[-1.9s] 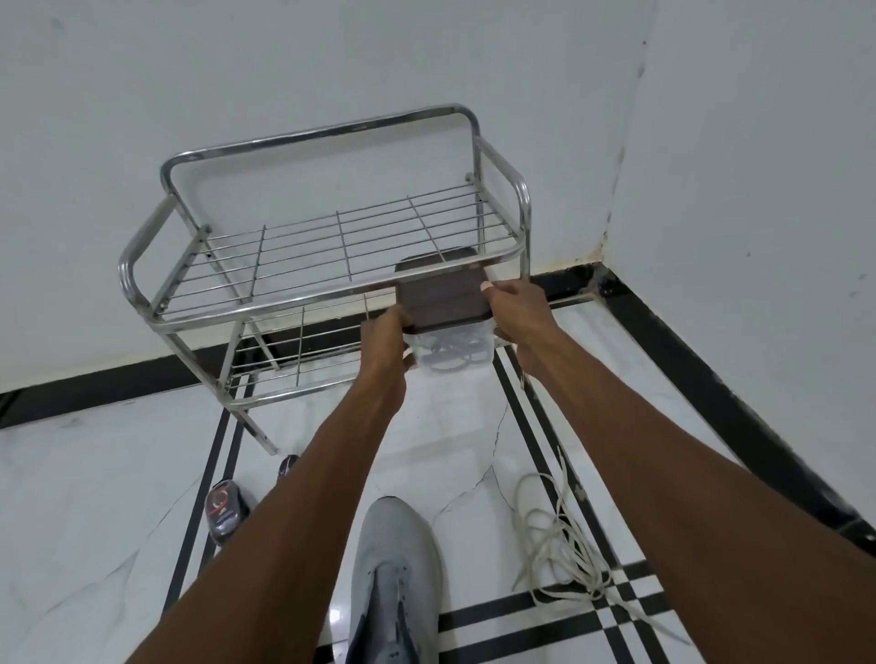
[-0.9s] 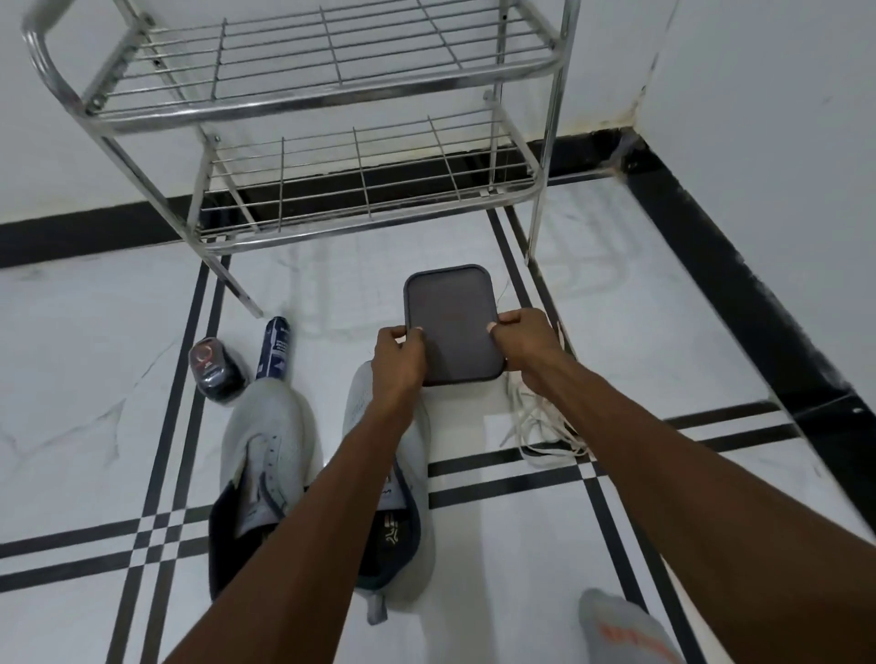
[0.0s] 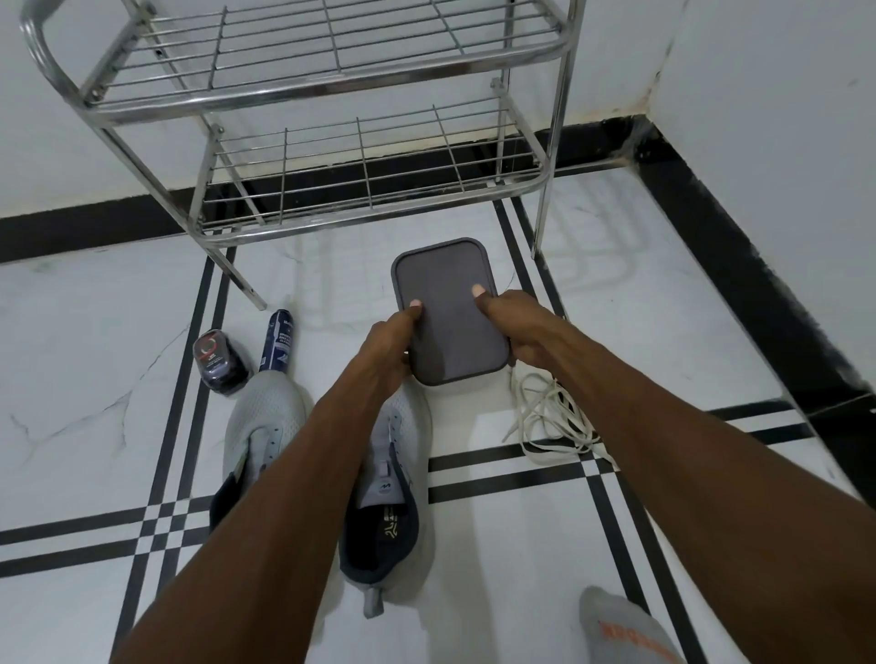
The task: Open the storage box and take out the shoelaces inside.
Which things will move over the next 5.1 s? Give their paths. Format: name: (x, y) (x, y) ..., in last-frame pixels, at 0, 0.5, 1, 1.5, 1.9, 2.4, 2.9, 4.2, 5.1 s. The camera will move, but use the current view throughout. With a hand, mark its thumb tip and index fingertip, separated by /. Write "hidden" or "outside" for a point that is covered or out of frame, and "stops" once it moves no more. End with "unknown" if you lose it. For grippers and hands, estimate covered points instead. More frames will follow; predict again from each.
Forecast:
dark brown box lid: (450, 311) (432, 293) (312, 304) (322, 323) (333, 322) (349, 316) (349, 318) (364, 331) (361, 334)
white shoelaces: hidden hidden (436, 340) (432, 334) (424, 301) (457, 466) (472, 482) stops
off-white shoelace bundle: (552, 416) (552, 416) (552, 416) (552, 416) (552, 416) (552, 416) (552, 416) (554, 406) (545, 337)
left hand: (419, 304)/(420, 324) (390, 291)/(406, 300) (282, 330)/(297, 314) (293, 345)/(309, 332) (306, 345)/(323, 332) (320, 342)/(337, 327) (324, 342)/(339, 328) (334, 349)/(351, 340) (333, 353)/(349, 343)
right hand: (471, 277)/(480, 305) (472, 266)/(470, 300) (448, 339)/(451, 314) (440, 340)/(442, 334) (428, 310)/(429, 301) (461, 480)/(464, 468) (462, 390)/(487, 405) (524, 426)/(561, 348) (562, 329)/(553, 320)

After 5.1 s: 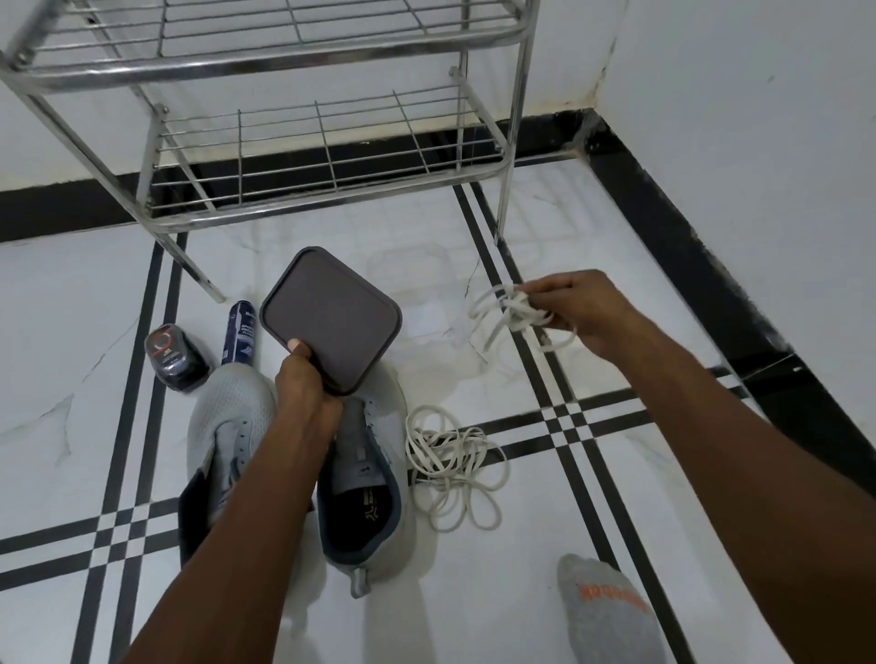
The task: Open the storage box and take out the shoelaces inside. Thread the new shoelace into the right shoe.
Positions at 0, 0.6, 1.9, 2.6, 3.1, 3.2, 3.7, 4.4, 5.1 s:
dark brown box lid: (330, 319) (300, 324) (415, 292) (418, 296) (473, 269) (477, 251) (432, 109) (431, 53) (428, 63)
clear plastic storage box: (422, 307) (422, 307) (422, 307) (426, 341) (432, 262) (433, 246) (440, 164) (439, 120) (433, 131)
off-white shoelace bundle: (513, 314) (410, 291) hidden hidden hidden hidden (434, 197) (434, 138) (431, 136)
left hand: (301, 339)/(318, 328) (271, 343)/(288, 330) (370, 290)/(364, 286) (384, 328)/(376, 306) (431, 298)/(417, 263) (431, 280)/(419, 242) (382, 142)/(395, 121) (383, 80)/(396, 79) (407, 366)/(413, 366)
right hand: (528, 305)/(519, 297) (424, 271)/(408, 260) (460, 290)/(464, 303) (455, 309)/(456, 295) (520, 281)/(519, 275) (528, 268)/(525, 260) (494, 108)/(491, 110) (482, 77)/(486, 70) (437, 450)/(423, 400)

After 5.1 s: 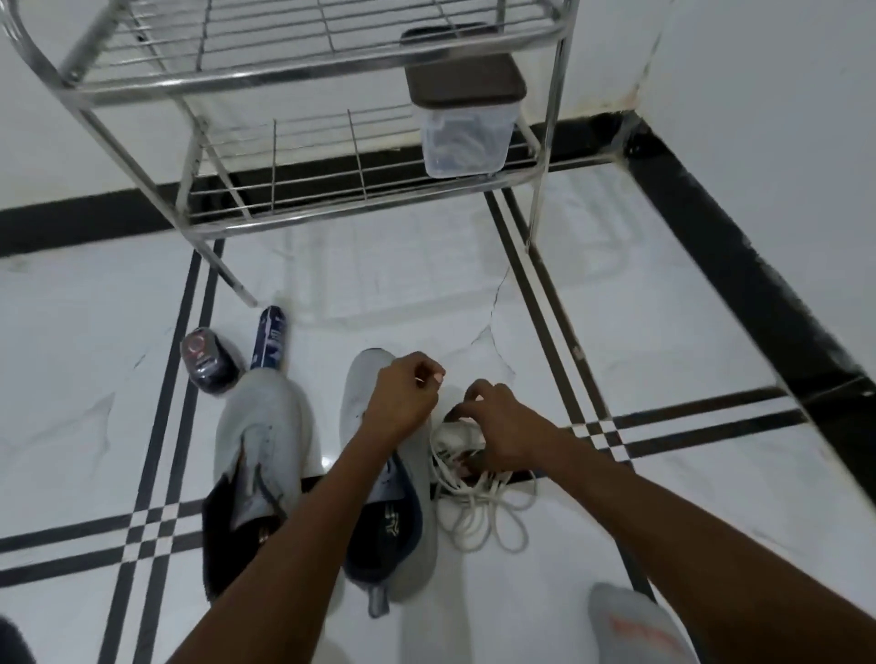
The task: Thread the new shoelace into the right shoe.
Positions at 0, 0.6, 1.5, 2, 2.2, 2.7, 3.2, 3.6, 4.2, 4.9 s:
white shoelaces: (474, 479) (489, 434) (447, 368) (425, 269) (416, 286) (447, 383) (430, 388) (414, 406) (468, 375) (465, 381)
gray sneaker: (391, 482) (391, 482) (391, 482) (391, 482) (391, 482) (391, 482) (391, 482) (391, 482) (396, 458) (407, 456)
left hand: (433, 378)/(440, 378) (456, 378)/(450, 383) (321, 245)/(337, 230) (404, 270)/(400, 256) (428, 289)/(441, 316) (392, 329)/(399, 357) (339, 355)/(347, 382) (325, 372)/(320, 403) (366, 412)/(366, 407) (374, 404)/(375, 401)
right hand: (462, 467)/(449, 413) (486, 401)/(476, 367) (472, 271)/(461, 293) (470, 205)/(444, 218) (467, 225)/(445, 239) (459, 315)/(499, 302) (423, 343)/(421, 348) (367, 385)/(355, 386) (407, 394)/(395, 395) (391, 399)/(397, 405)

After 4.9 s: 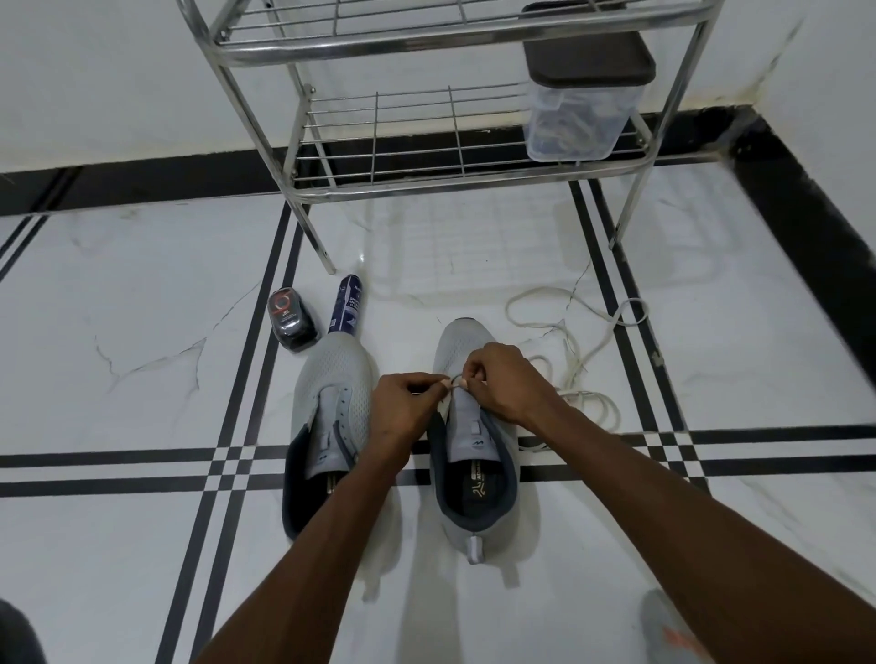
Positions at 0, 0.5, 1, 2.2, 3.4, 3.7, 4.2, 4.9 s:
white shoelaces: (567, 367) (569, 373) (570, 376) (436, 373) (473, 383) (471, 382) (468, 387) (475, 384)
left hand: (446, 380)/(447, 378) (446, 379)/(446, 376) (447, 373)/(451, 378) (315, 328)/(327, 327) (444, 378)/(434, 387) (423, 376)/(415, 385) (454, 379)/(439, 384) (454, 379)/(445, 384)
right hand: (463, 378)/(468, 385) (464, 376)/(469, 386) (466, 378)/(469, 386) (464, 385)/(472, 395) (484, 390)/(493, 382) (493, 376)/(492, 386) (483, 381)/(484, 385) (496, 383)/(495, 384)

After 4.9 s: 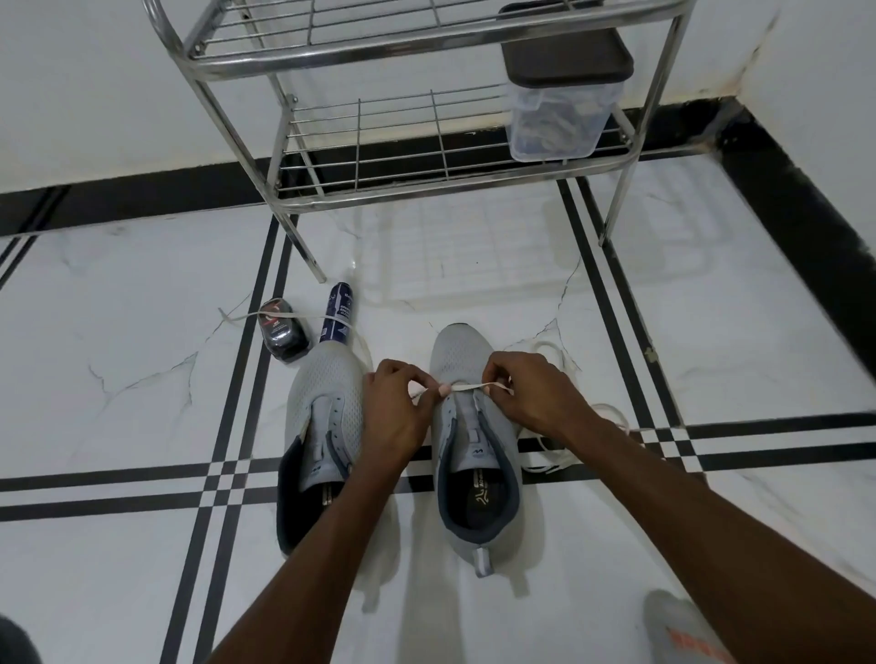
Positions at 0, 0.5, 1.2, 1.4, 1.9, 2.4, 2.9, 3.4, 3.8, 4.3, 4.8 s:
white shoelaces: (468, 387) (470, 382) (534, 316) (460, 287) (449, 312) (472, 343) (476, 380) (482, 386) stops
left hand: (447, 384)/(438, 390) (422, 372)/(419, 371) (503, 317)/(495, 300) (413, 298)/(403, 293) (406, 315)/(405, 317) (457, 344)/(462, 342) (477, 379)/(476, 383) (479, 385)/(482, 380) (476, 386)/(478, 385) stops
right hand: (489, 386)/(488, 387) (491, 393)/(490, 387) (492, 271)/(495, 280) (508, 261)/(514, 271) (497, 301)/(496, 310) (481, 345)/(496, 342) (482, 391)/(495, 399) (495, 396)/(489, 388) stops

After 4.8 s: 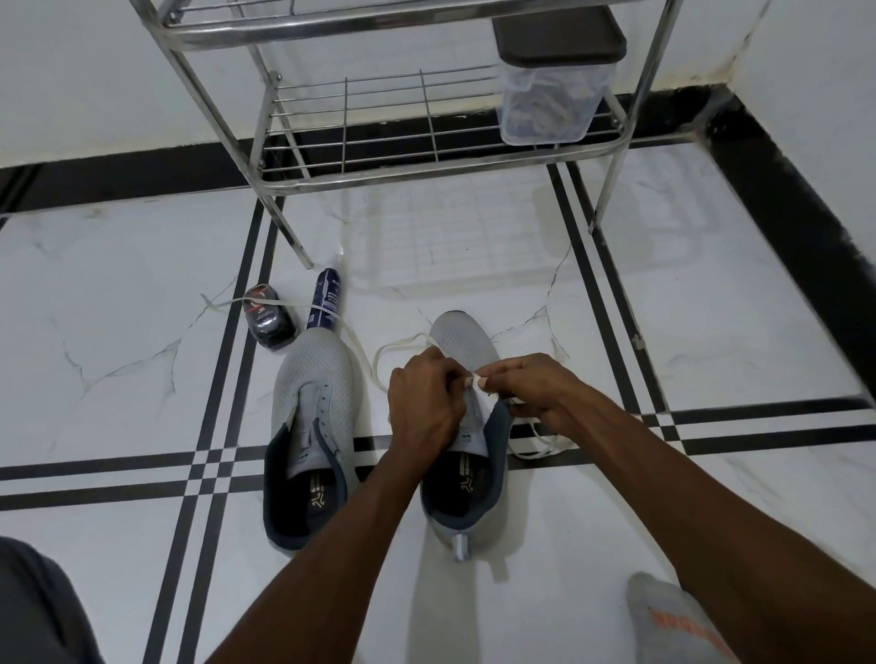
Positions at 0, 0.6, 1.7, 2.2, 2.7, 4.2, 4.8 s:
white shoelaces: (472, 376) (474, 370) (507, 351) (497, 356) (471, 369) stops
left hand: (463, 376)/(467, 378) (457, 368)/(452, 372) (461, 390)/(468, 411) (463, 392)/(469, 411) (471, 384)/(474, 406) (449, 383)/(428, 362) (434, 362)/(438, 376)
right hand: (480, 388)/(476, 379) (487, 368)/(480, 380) (565, 292)/(575, 265) (542, 324)/(539, 331) (481, 355)/(503, 382) (499, 343)/(505, 358) (499, 344)/(501, 357)

